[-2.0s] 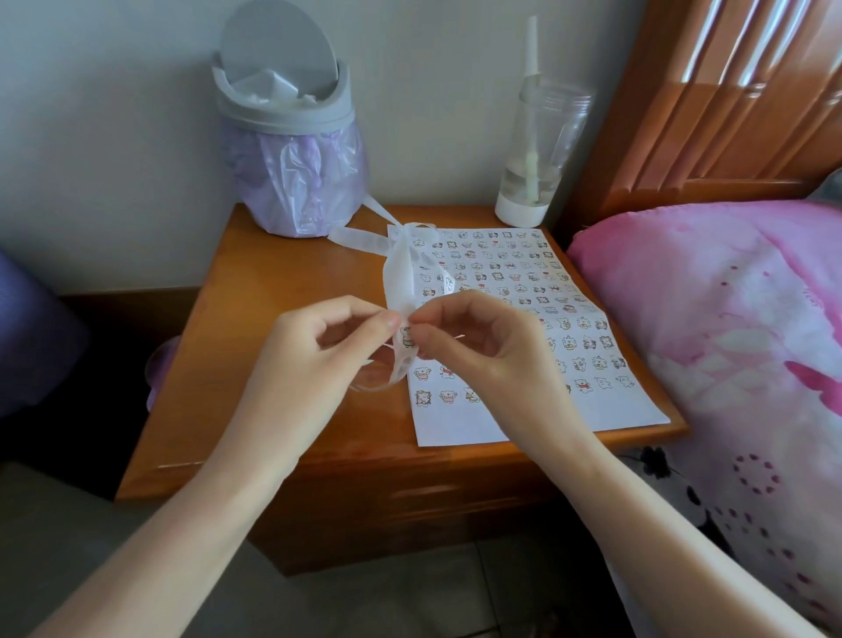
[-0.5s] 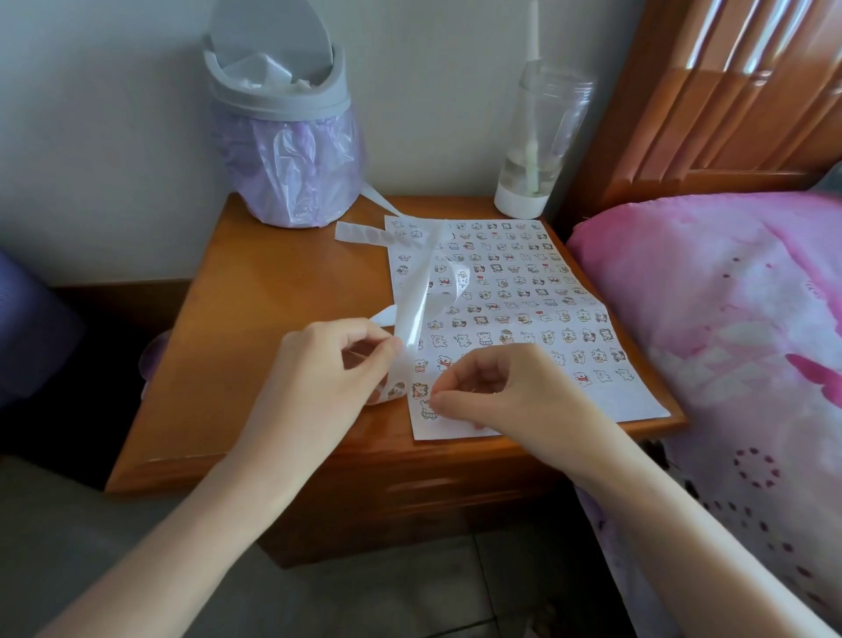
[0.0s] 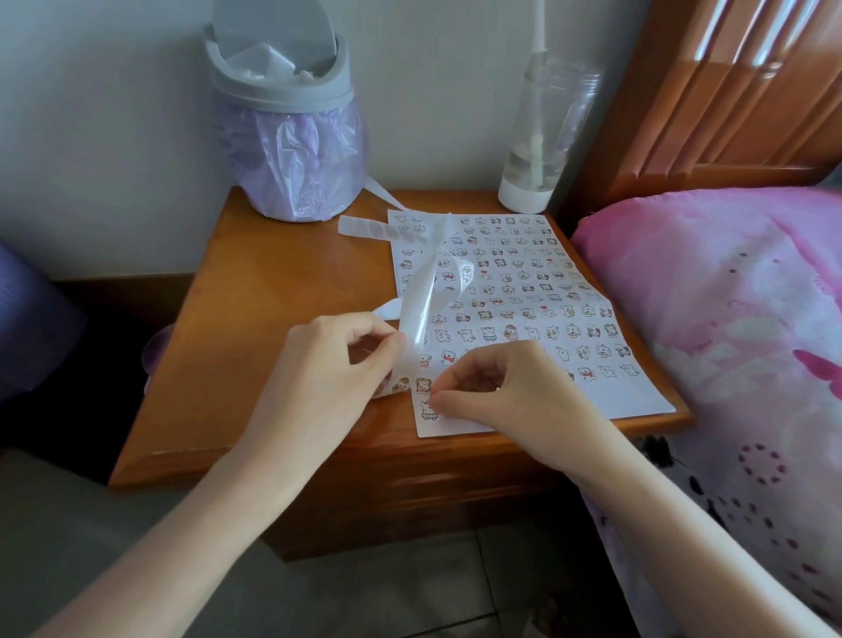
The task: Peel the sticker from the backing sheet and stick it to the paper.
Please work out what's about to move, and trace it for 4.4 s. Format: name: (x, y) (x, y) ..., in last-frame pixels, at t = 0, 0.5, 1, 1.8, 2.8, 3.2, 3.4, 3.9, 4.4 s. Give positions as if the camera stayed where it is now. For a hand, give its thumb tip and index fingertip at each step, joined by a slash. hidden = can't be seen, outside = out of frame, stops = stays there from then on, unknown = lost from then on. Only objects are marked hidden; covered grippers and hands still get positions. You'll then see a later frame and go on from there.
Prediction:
translucent sticker backing strip: (420, 287) (420, 288) (417, 289) (397, 272) (413, 280) (398, 281) (410, 285) stops
cartoon girl sticker with red accents: (401, 383) (402, 384) (402, 384) (409, 340) (419, 347) (458, 369) (456, 399) (455, 410) (455, 410)
left hand: (403, 330)/(413, 350) (405, 331)/(413, 353) (401, 330)/(413, 350) (389, 285)/(407, 299) (415, 319)/(428, 328) (398, 319)/(409, 331) (410, 332)/(419, 347) (411, 333)/(419, 347) (414, 335)/(422, 355)
right hand: (427, 397)/(429, 399) (425, 398)/(424, 397) (425, 383)/(436, 372) (414, 339)/(414, 327) (423, 339)/(426, 336) (457, 357)/(459, 360) (452, 389)/(453, 389) (449, 399)/(452, 397) (450, 399)/(453, 397)

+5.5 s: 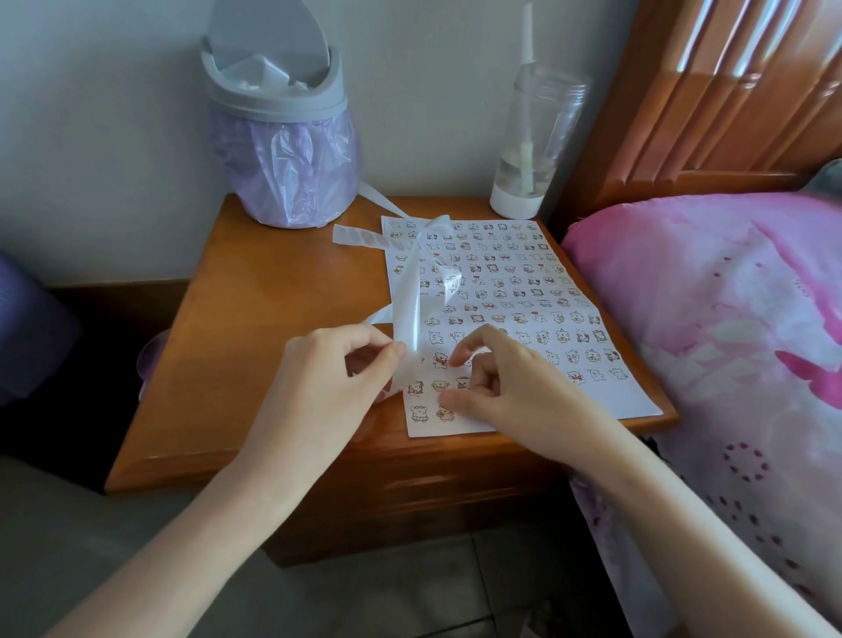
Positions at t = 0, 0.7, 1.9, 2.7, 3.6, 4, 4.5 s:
translucent sticker backing strip: (407, 289) (400, 288) (396, 281) (389, 284) (390, 287) (392, 286) (400, 286)
pale outline animal sticker: hidden hidden (421, 355) (476, 406) (473, 411) hidden hidden
left hand: (405, 341)/(411, 360) (397, 325)/(407, 335) (409, 324)/(425, 339) (409, 337)/(419, 352) (410, 338)/(421, 353) (407, 340)/(418, 356) (418, 344)/(425, 356)
right hand: (429, 389)/(446, 358) (435, 379)/(445, 362) (423, 346)/(423, 348) (462, 390)/(467, 392) (457, 398)/(468, 396) (453, 406)/(473, 377) (458, 402)/(475, 383)

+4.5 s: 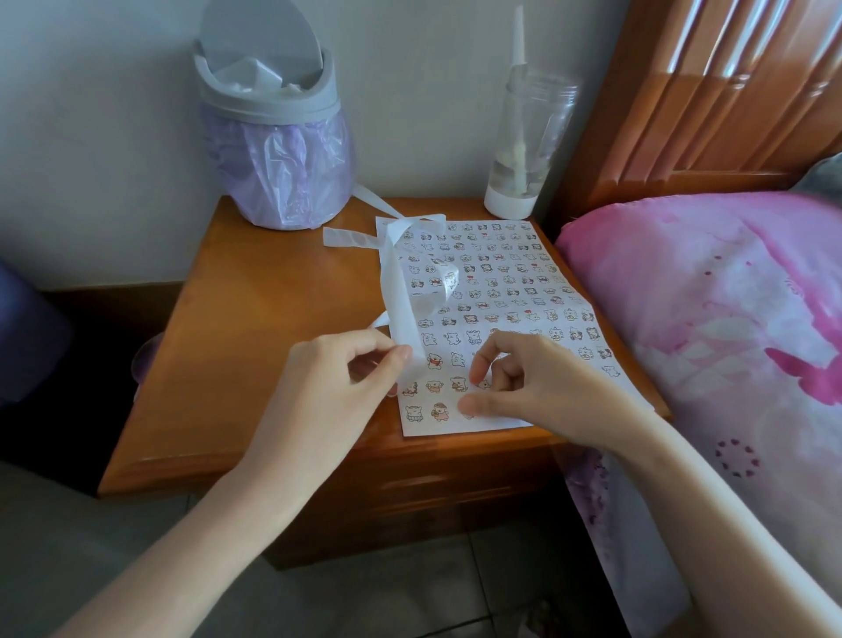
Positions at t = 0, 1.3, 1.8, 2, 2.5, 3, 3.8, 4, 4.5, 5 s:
translucent sticker backing strip: (393, 287) (352, 267) (362, 273) (358, 275) (357, 275) (357, 276) (358, 278) (359, 278) (364, 283) (371, 287)
small round cartoon sticker: hidden (419, 336) (422, 349) (428, 340) (490, 391) (494, 404) stops
round cartoon face sticker: hidden (424, 365) (431, 374) (422, 363) (413, 374) (416, 377) (417, 380) (418, 380) (420, 392) (417, 399)
left hand: (411, 344)/(418, 356) (417, 323)/(431, 325) (412, 323)/(428, 334) (401, 314)/(416, 328) (405, 330)/(413, 335) (405, 334)/(415, 338) (410, 337)/(421, 341) (410, 335)/(421, 343) (415, 349)/(427, 355) (415, 353)/(423, 364)
right hand: (452, 402)/(469, 382) (429, 334)/(419, 320) (428, 341)/(431, 341) (436, 335)/(436, 335) (481, 377)/(485, 383) (483, 389)/(489, 396) (482, 390)/(486, 395) (483, 391)/(487, 396) (464, 406)/(487, 372) (478, 399)/(494, 380)

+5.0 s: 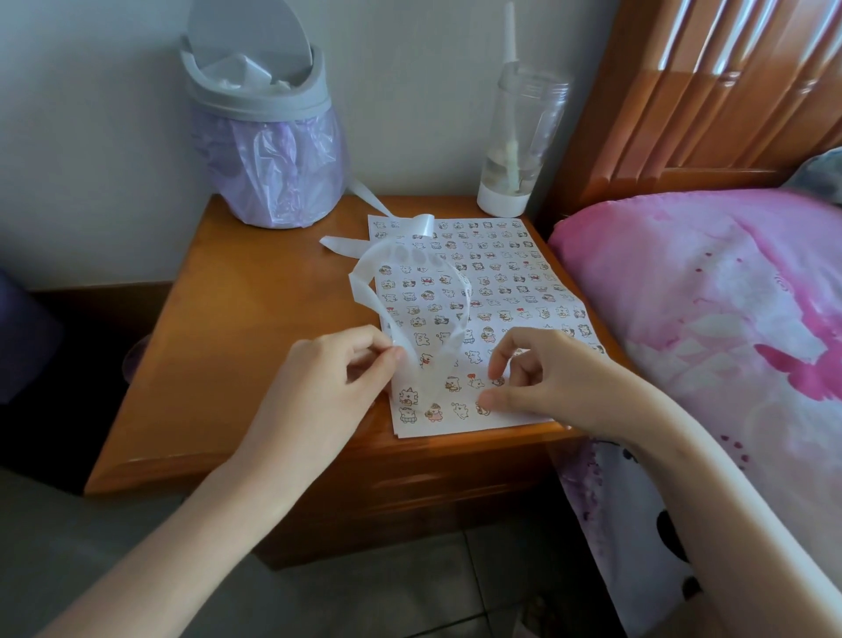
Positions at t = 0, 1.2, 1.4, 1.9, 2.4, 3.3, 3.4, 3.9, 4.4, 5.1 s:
translucent sticker backing strip: (360, 285) (335, 282) (324, 301) (312, 302) (307, 306) (301, 307) stops
round cartoon face sticker: (408, 397) (423, 348) (424, 346) (423, 351) (427, 357) (512, 400) stops
left hand: (405, 351)/(413, 363) (408, 306)/(432, 329) (418, 319)/(433, 342) (417, 320)/(427, 344) (414, 324)/(424, 347) (408, 347)/(420, 358) (410, 347)/(421, 359) stops
right hand: (469, 398)/(485, 378) (436, 341)/(426, 324) (435, 340)/(424, 324) (432, 344)/(423, 333) (429, 345)/(431, 350) (503, 391)/(507, 396) (501, 390)/(506, 395) (498, 395)/(505, 397) (486, 400)/(508, 372) (501, 373)/(509, 371)

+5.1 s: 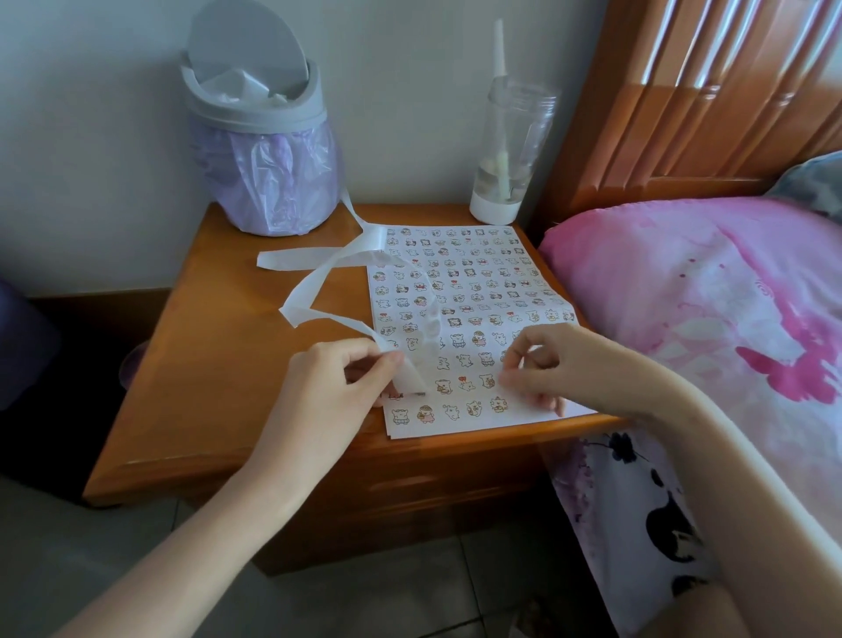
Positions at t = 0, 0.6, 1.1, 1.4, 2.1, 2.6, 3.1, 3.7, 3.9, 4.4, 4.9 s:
translucent sticker backing strip: (296, 313) (322, 294) (316, 299) (306, 313) (292, 315) (292, 321) (291, 321) (292, 324) (292, 323) (292, 322) (303, 307)
dark-haired cartoon sticker: hidden (426, 342) (423, 350) (425, 355) (534, 383) (524, 399) stops
left hand: (402, 354)/(410, 368) (400, 292)/(431, 320) (411, 325)/(424, 332) (416, 328)/(428, 340) (408, 345)/(420, 352) (410, 351)/(422, 353) (409, 352)/(420, 353) (411, 355)/(419, 358) (410, 356)/(419, 359) (409, 356)/(416, 355) (400, 310)/(416, 314)
right hand: (491, 376)/(499, 374) (428, 343)/(440, 318) (429, 346)/(422, 332) (429, 345)/(427, 339) (524, 371)/(527, 382) (514, 385)/(517, 391) (508, 391)/(514, 391) (513, 384)/(523, 376) (502, 390)/(520, 377) (511, 373)/(519, 368) (440, 352)/(441, 331)

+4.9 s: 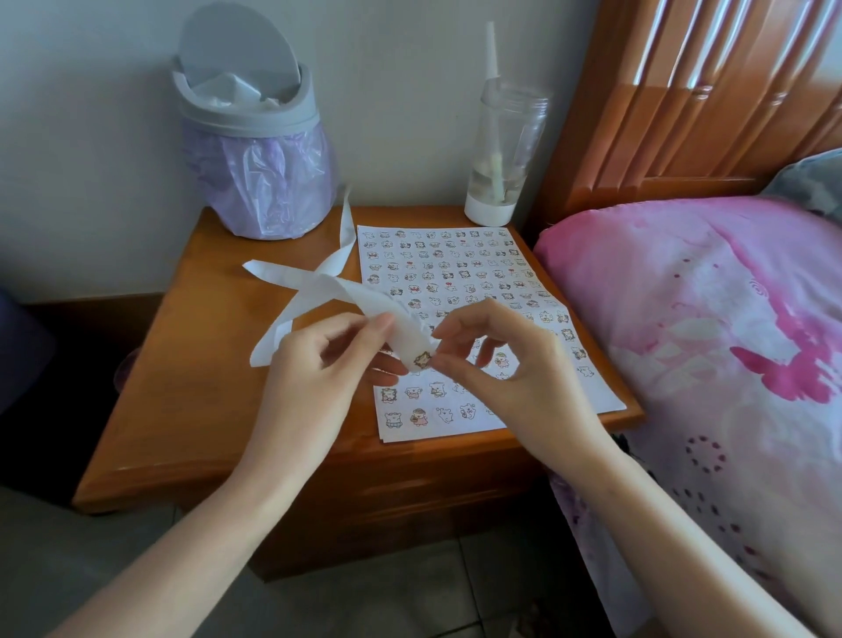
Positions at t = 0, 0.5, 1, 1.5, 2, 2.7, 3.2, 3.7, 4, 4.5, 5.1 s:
translucent sticker backing strip: (293, 310) (286, 310) (282, 311) (279, 313) stops
square framed cartoon sticker: (422, 359) (421, 356) (420, 360) (420, 361) (421, 363) (430, 365) (549, 397) (541, 397) stops
left hand: (391, 313)/(407, 317) (407, 331)/(420, 330) (408, 327)/(417, 336) (411, 330)/(423, 339) (409, 329)/(421, 342) (402, 334)/(412, 351) (407, 356)/(414, 353) (409, 362)/(413, 355) (408, 363)/(412, 359) (410, 365)/(412, 364) (412, 366)/(417, 367)
right hand: (432, 355)/(433, 333) (433, 351)/(418, 337) (432, 354)/(421, 342) (432, 355)/(423, 344) (429, 356)/(425, 346) (434, 358)/(436, 358) (537, 383)/(540, 391) (530, 384)/(532, 387) (526, 387)/(532, 389) (516, 400)/(536, 374) (530, 402)/(541, 378)

